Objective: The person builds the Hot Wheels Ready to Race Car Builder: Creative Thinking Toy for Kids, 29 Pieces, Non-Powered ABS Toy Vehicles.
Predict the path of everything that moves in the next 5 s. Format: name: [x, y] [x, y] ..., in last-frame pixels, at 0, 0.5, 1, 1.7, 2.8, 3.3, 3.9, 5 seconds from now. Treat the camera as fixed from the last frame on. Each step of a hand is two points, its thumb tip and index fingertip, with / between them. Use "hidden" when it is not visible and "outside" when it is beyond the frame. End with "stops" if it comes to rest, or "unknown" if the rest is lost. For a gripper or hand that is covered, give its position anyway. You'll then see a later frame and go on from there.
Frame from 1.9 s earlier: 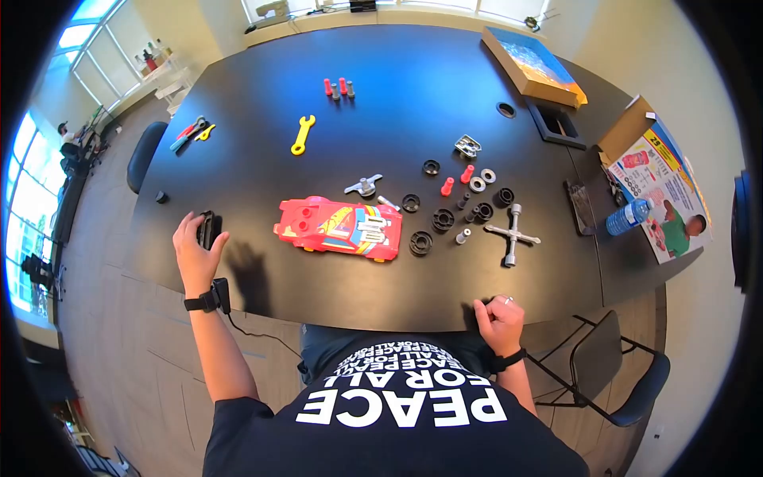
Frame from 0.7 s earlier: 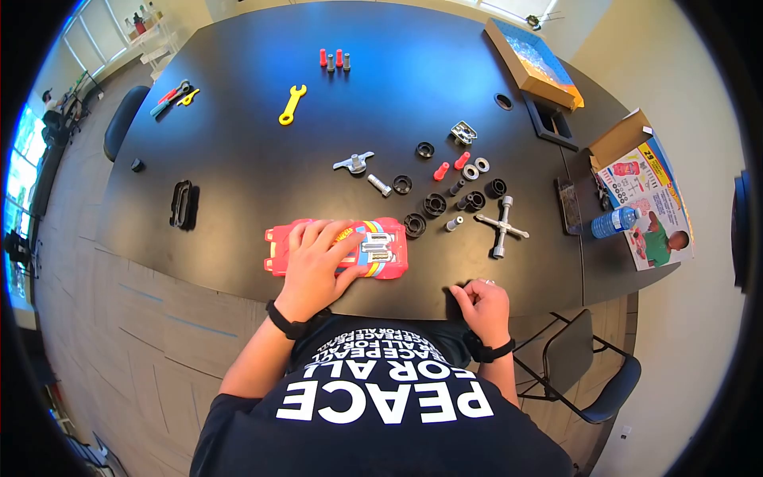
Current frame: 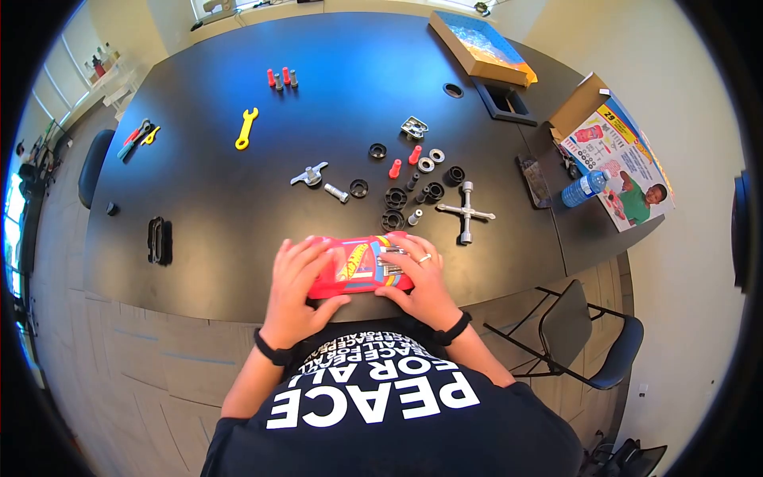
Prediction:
chrome toy engine piece: [414, 128] [414, 128] [438, 133] [370, 322] [334, 268] stops
red plastic screw: [395, 169] [395, 169] [395, 169] [395, 169] [395, 169] [392, 171] hidden [350, 248]
left hand: [345, 295]/[330, 246] [307, 305]/[299, 273] [300, 306]/[296, 277] [358, 342]/[360, 293] [337, 302]/[317, 226] [335, 302]/[320, 234] [332, 296]/[329, 249] [335, 301]/[328, 248]
right hand: [377, 290]/[384, 253] [434, 143]/[428, 118] [437, 139]/[441, 126] [371, 311]/[368, 301] [388, 274]/[395, 235] [379, 190]/[389, 161] [353, 261]/[344, 239] [356, 259]/[350, 240]

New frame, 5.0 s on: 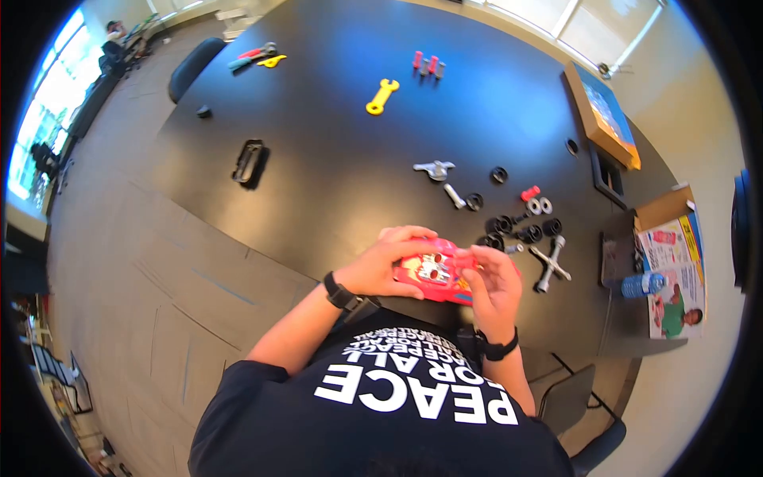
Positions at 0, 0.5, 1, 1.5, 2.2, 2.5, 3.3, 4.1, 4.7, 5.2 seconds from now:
red toy car body: [447, 273] [456, 276] [460, 276] [460, 277] [454, 283] [453, 286] [457, 281] [457, 280] [477, 289] [471, 292]
chrome toy engine piece: [434, 268] [433, 270] [437, 268] [437, 269] [436, 278] [435, 279] [436, 274] [434, 273] [442, 283] [448, 294]
red plastic screw: [463, 255] [440, 257] [442, 259] [442, 260] [440, 269] [439, 271] [440, 265] [438, 262] [442, 271] [446, 280]
red plastic screw: [529, 193] [529, 193] [529, 193] [529, 193] [529, 193] [529, 193] [529, 193] [535, 187] [423, 285] [429, 292]
gray cross-shaped lug wrench: [551, 264] [551, 264] [554, 258] [569, 250] [470, 264] [467, 265] [504, 251] [560, 201] [462, 307] [517, 283]
left hand: [421, 296]/[437, 245] [421, 296]/[440, 247] [421, 298]/[440, 247] [420, 303]/[442, 240] [413, 307]/[442, 254] [414, 309]/[441, 254] [415, 305]/[442, 252] [417, 303]/[441, 250] [427, 312]/[437, 275] [436, 311]/[446, 297]
right hand: [464, 267]/[466, 248] [450, 262]/[445, 244] [540, 246]/[548, 251] [577, 264]/[580, 253] [500, 272]/[487, 261] [486, 270]/[493, 261] [524, 236]/[526, 236] [540, 188]/[542, 184] [437, 291]/[437, 280] [543, 284]/[548, 263]

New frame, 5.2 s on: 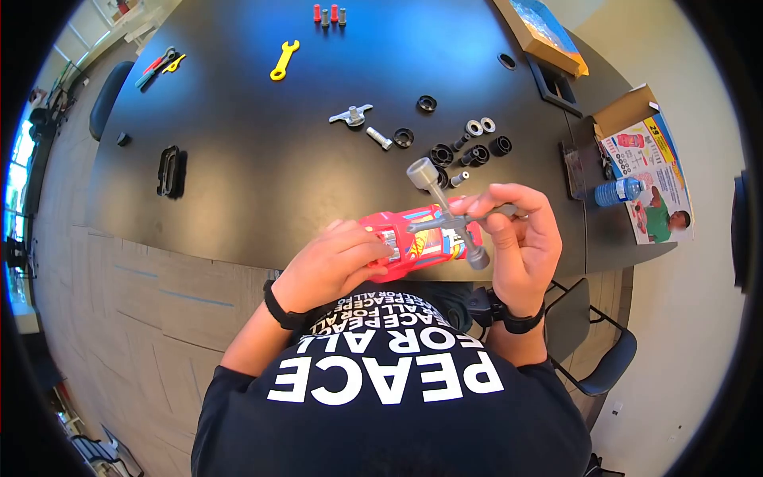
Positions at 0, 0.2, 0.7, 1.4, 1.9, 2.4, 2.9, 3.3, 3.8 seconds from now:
red toy car body: [411, 238] [414, 238] [409, 239] [393, 242] [396, 239] [385, 228] [380, 217] [384, 216] [365, 226]
chrome toy engine piece: [389, 246] [387, 242] [380, 247] [371, 247] [371, 248] [351, 231] [338, 216] hidden hidden
red plastic screw: [379, 232] [380, 235] [379, 237] hidden hidden [348, 222] [333, 205] hidden hidden
red plastic screw: [365, 249] [370, 251] [380, 255] hidden hidden [350, 241] [328, 226] hidden hidden
gray cross-shaped lug wrench: [451, 219] [440, 240] [416, 257] [384, 253] [377, 251] [514, 179] [534, 212] [524, 213] [532, 208]
left hand: [381, 268]/[386, 251] [376, 265]/[390, 248] [374, 279]/[379, 205] [360, 279]/[362, 214] [357, 277]/[358, 218] [328, 258]/[333, 196] [336, 260]/[335, 187] [373, 255]/[394, 199] [335, 275]/[365, 212]
right hand: [491, 213]/[489, 186] [476, 231]/[473, 215] [432, 250]/[424, 236] [379, 258]/[398, 236] [380, 275]/[403, 250] [531, 192]/[527, 184] [539, 229]/[544, 215] [527, 233]/[531, 220] [462, 218]/[460, 195]

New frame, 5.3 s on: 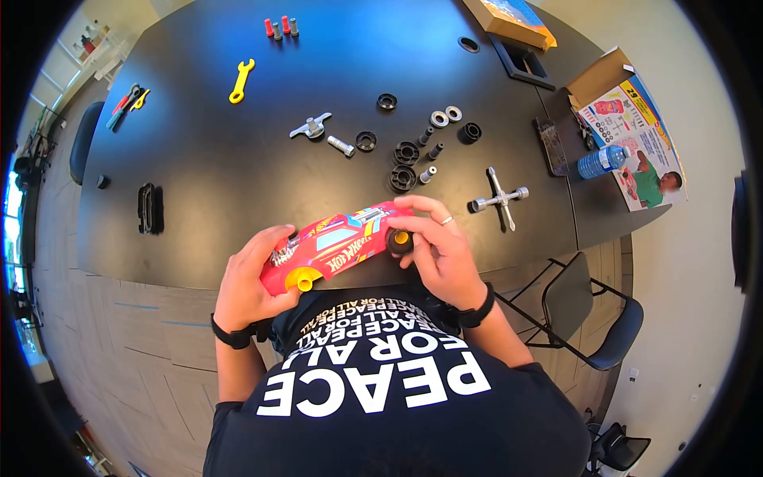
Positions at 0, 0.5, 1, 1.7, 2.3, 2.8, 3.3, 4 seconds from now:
small black wheel: [401, 241] [400, 227] stops
silver wheel rim ring: [439, 118] [439, 118] [447, 141] [419, 224] [402, 226] stops
silver plastic bolt: [427, 174] [427, 174] [427, 174] [427, 174] [427, 174] [427, 174] [427, 174] [422, 195]
right hand: [414, 233]/[391, 222] [463, 151]/[457, 122] [454, 150]/[449, 136] [418, 237]/[419, 204] [395, 239]/[404, 207] [399, 235]/[406, 208] [452, 181]/[453, 160] [426, 202]/[427, 183]

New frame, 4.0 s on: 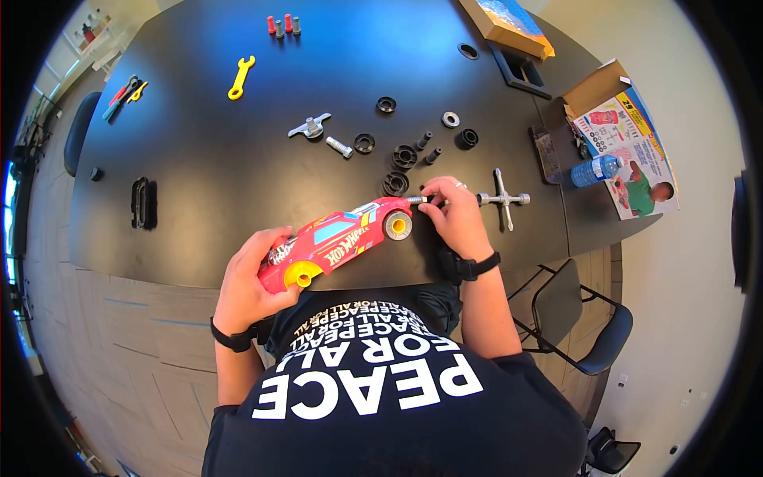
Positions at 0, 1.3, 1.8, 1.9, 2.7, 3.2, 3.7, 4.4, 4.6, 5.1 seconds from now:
red toy car body: [335, 242] [337, 242] [338, 243] [338, 243] [339, 244] [340, 245] [340, 245] [343, 244] [345, 246] [329, 257]
gray cross-shaped lug wrench: [503, 199] [504, 198] [526, 185] [525, 192] [445, 233] [439, 241] [429, 240] [508, 187] [500, 188] [489, 187]
small black wheel: [397, 224] [397, 224] [399, 225] [399, 225] [402, 226] [403, 229] [404, 228] [403, 223] [405, 228] [389, 255]
silver wheel rim ring: [398, 225] [398, 225] [400, 226] [400, 226] [403, 228] [404, 230] [405, 229] [405, 224] [406, 229] [390, 257]
silver plastic bolt: [418, 199] [402, 226] hidden hidden hidden [406, 233] [405, 232] [408, 225] [410, 230] [393, 260]
right hand: [423, 205]/[424, 187] [512, 198]/[512, 176] [511, 200]/[517, 186] [506, 198]/[515, 181] [465, 233]/[477, 223] [463, 254]/[463, 246] [441, 257]/[447, 237] [520, 191]/[524, 192] [511, 197]/[516, 198] [411, 197]/[390, 173]

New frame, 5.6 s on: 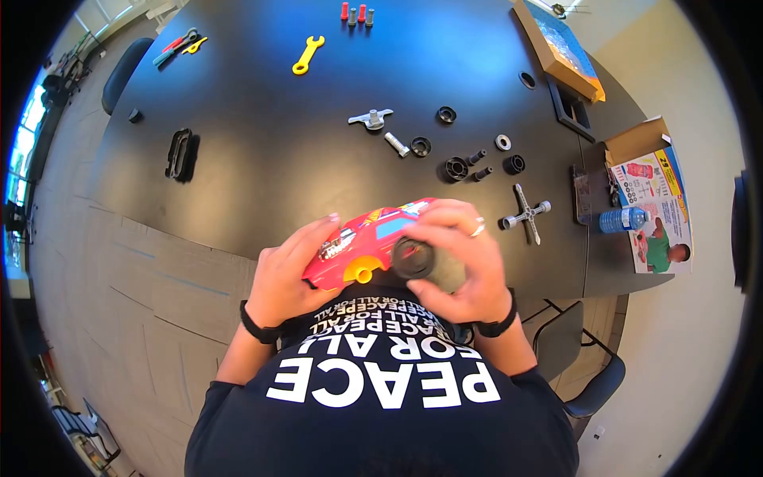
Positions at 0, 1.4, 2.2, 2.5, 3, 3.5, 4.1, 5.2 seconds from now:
red toy car body: [372, 242] [379, 235] [374, 238] [342, 230] [340, 232] [343, 232] [348, 228] [350, 245]
chrome toy engine piece: [336, 243] [330, 243] [325, 247] [290, 243] [287, 247] [293, 246] [302, 241] [307, 251]
small black wheel: hidden [446, 206] [442, 212] [404, 200] [401, 197] [405, 198] [408, 186] [417, 217]
silver wheel rim ring: hidden [448, 207] [443, 214] [405, 201] [402, 198] [407, 200] [409, 187] [418, 216]
silver plastic bolt: hidden [451, 207] [447, 214] [409, 201] [406, 198] [410, 199] [413, 187] [422, 216]
large black wheel: [412, 258] [362, 263] [354, 269] [315, 264] [316, 267] [320, 265] [331, 257] [331, 270]
black plastic bolt: [482, 174] [492, 195] [452, 172] [427, 179] [420, 149] [422, 150] stops
black wheel rim ring: [420, 147] [420, 147] [420, 147] [420, 147] [396, 130] [395, 138] [389, 223] [338, 270]
silver plastic bolt: [396, 144] [396, 144] [396, 144] [396, 144] [380, 143] [336, 140] [293, 119] [294, 88]
left hand: [345, 276]/[337, 216] [350, 272]/[332, 217] [337, 274]/[328, 219] [309, 267]/[291, 216] [310, 269]/[287, 219] [313, 268]/[293, 220] [329, 272]/[299, 216] [329, 287]/[309, 227]
right hand: [418, 274]/[411, 224] [492, 192]/[493, 165] [447, 187]/[458, 176] [431, 182]/[439, 167] [410, 158]/[418, 135] [400, 150]/[401, 135] [379, 230]/[386, 207] [353, 285]/[344, 278]

